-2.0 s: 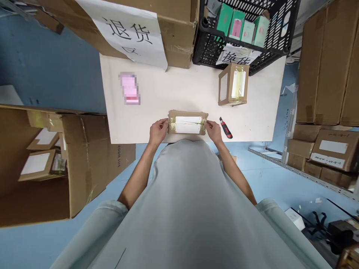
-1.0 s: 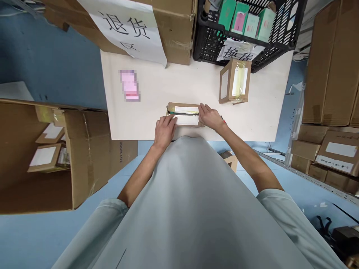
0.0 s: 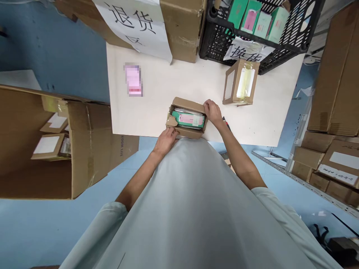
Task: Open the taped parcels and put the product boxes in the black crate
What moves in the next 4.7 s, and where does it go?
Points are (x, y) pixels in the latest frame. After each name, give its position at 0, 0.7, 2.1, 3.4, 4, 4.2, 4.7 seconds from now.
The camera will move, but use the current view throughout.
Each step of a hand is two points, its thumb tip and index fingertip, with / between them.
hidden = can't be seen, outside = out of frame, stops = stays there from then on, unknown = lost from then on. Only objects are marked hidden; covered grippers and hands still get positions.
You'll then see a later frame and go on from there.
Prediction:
small taped cardboard parcel: (187, 119) (189, 116) (187, 116) (182, 124) stops
green and pink product box: (188, 119) (188, 120) (191, 120) (202, 106) (193, 109) (192, 103) (194, 95)
left hand: (177, 137)/(179, 136) (183, 126)/(186, 123) (187, 122)/(190, 118) (185, 90)/(180, 72) (193, 93)/(196, 73) (191, 87)/(186, 70) (199, 81)/(177, 61)
right hand: (204, 102)/(202, 105) (195, 136)/(193, 118) (192, 135)/(194, 124) (203, 124)/(201, 118) (204, 123)/(188, 120) (206, 118)/(194, 113) (189, 122)/(200, 99)

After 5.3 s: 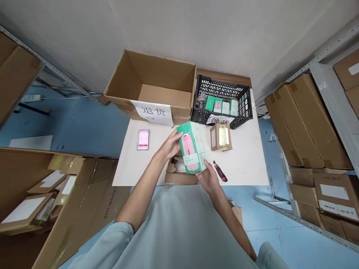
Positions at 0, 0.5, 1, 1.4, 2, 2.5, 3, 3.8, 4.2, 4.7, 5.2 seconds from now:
small taped cardboard parcel: (179, 170) (179, 170) (179, 170) (179, 170) (179, 170) (179, 170) (179, 170) (179, 170) (179, 170) (183, 167) (187, 173)
green and pink product box: (191, 149) (192, 145) (196, 144) (195, 147) (197, 150) (199, 148) (208, 146) (200, 94) (202, 101) stops
left hand: (185, 132)/(186, 128) (191, 134)/(186, 126) (196, 133)/(187, 127) (188, 128)/(189, 128) (199, 138)/(192, 131) (203, 136)/(194, 130) (217, 141)/(206, 131) (203, 97)/(202, 93) (171, 140)/(168, 139) (172, 166)/(167, 163) (177, 172)/(177, 166)
right hand: (203, 159)/(197, 154) (204, 159)/(205, 149) (196, 162)/(202, 151) (207, 160)/(204, 157) (212, 162)/(207, 156) (208, 164)/(212, 154) (222, 150)/(220, 146) (210, 92)/(206, 94) (214, 139)/(209, 140) (199, 168)/(200, 164) (197, 180)/(200, 177)

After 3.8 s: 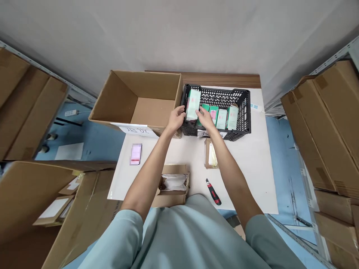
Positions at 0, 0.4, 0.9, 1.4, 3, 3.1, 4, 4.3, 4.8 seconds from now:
small taped cardboard parcel: (172, 185) (172, 185) (175, 183) (177, 192) hidden hidden hidden hidden hidden
yellow-taped cardboard parcel: (211, 154) (211, 154) (211, 154) (211, 154) (211, 154) (211, 154) (216, 153) (215, 151) (192, 168)
left hand: (185, 113)/(186, 107) (148, 165)/(148, 161) (156, 187)/(155, 181) (157, 197)/(163, 186) outside outside (187, 195)/(189, 187) (185, 195)/(186, 188) (178, 191)/(172, 183)
right hand: (192, 108)/(193, 107) (197, 164)/(196, 161) (187, 190)/(190, 184) (180, 206)/(188, 200) outside unknown

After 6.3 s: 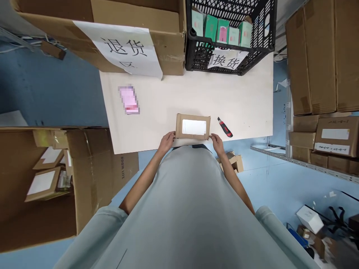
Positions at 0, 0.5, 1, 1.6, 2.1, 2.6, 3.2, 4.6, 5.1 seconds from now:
yellow-taped cardboard parcel: (193, 127) (196, 122) (198, 126) (197, 124) (197, 119) (199, 118) (209, 116) (194, 118) (199, 116)
left hand: (175, 134)/(177, 132) (180, 132)/(179, 129) (179, 130)/(179, 128) (182, 137)/(183, 130) (182, 127)/(181, 123) (186, 133)/(185, 129) (206, 136)/(206, 128) (180, 130)/(176, 131) (181, 123)/(180, 128)
right hand: (210, 134)/(209, 133) (210, 131)/(210, 129) (213, 125)/(211, 125) (210, 133)/(208, 129) unknown

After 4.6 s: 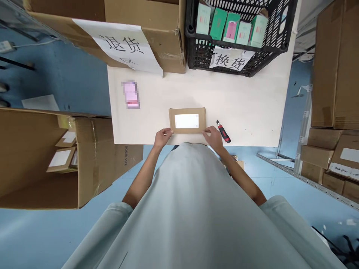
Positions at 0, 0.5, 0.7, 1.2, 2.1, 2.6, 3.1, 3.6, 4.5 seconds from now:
yellow-taped cardboard parcel: (187, 120) (192, 119) (194, 120) (194, 112) (201, 121) (194, 124) (192, 127) (191, 127) (188, 129)
red and black utility knife: (224, 132) (224, 132) (224, 132) (224, 132) (224, 132) (224, 132) (222, 129) (208, 129) (178, 130)
left hand: (174, 130)/(172, 130) (174, 124)/(174, 129) (176, 122)/(175, 121) (176, 115)/(177, 114) (193, 127)/(192, 125) (180, 127)/(178, 127) (175, 131)/(174, 130) (176, 131)/(177, 126) (178, 133)/(179, 127)
right hand: (200, 131)/(203, 133) (207, 129)/(209, 130) (209, 123)/(210, 122) (210, 111)/(209, 115) (219, 118)/(217, 122) (211, 125)/(209, 126) (222, 134)/(223, 128) (210, 123)/(210, 125) (188, 129)/(186, 129)

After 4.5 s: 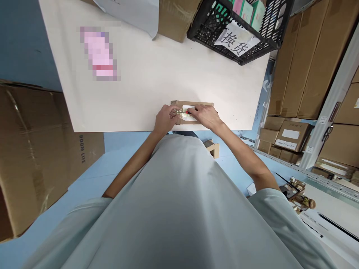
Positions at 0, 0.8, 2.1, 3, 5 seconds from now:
red and black utility knife: (191, 112) hidden (228, 117) (222, 110) (193, 126)
left hand: (179, 116)/(179, 111) (177, 115)/(177, 109) (177, 115)/(174, 109) (175, 116)/(173, 104) (178, 104)/(181, 104)

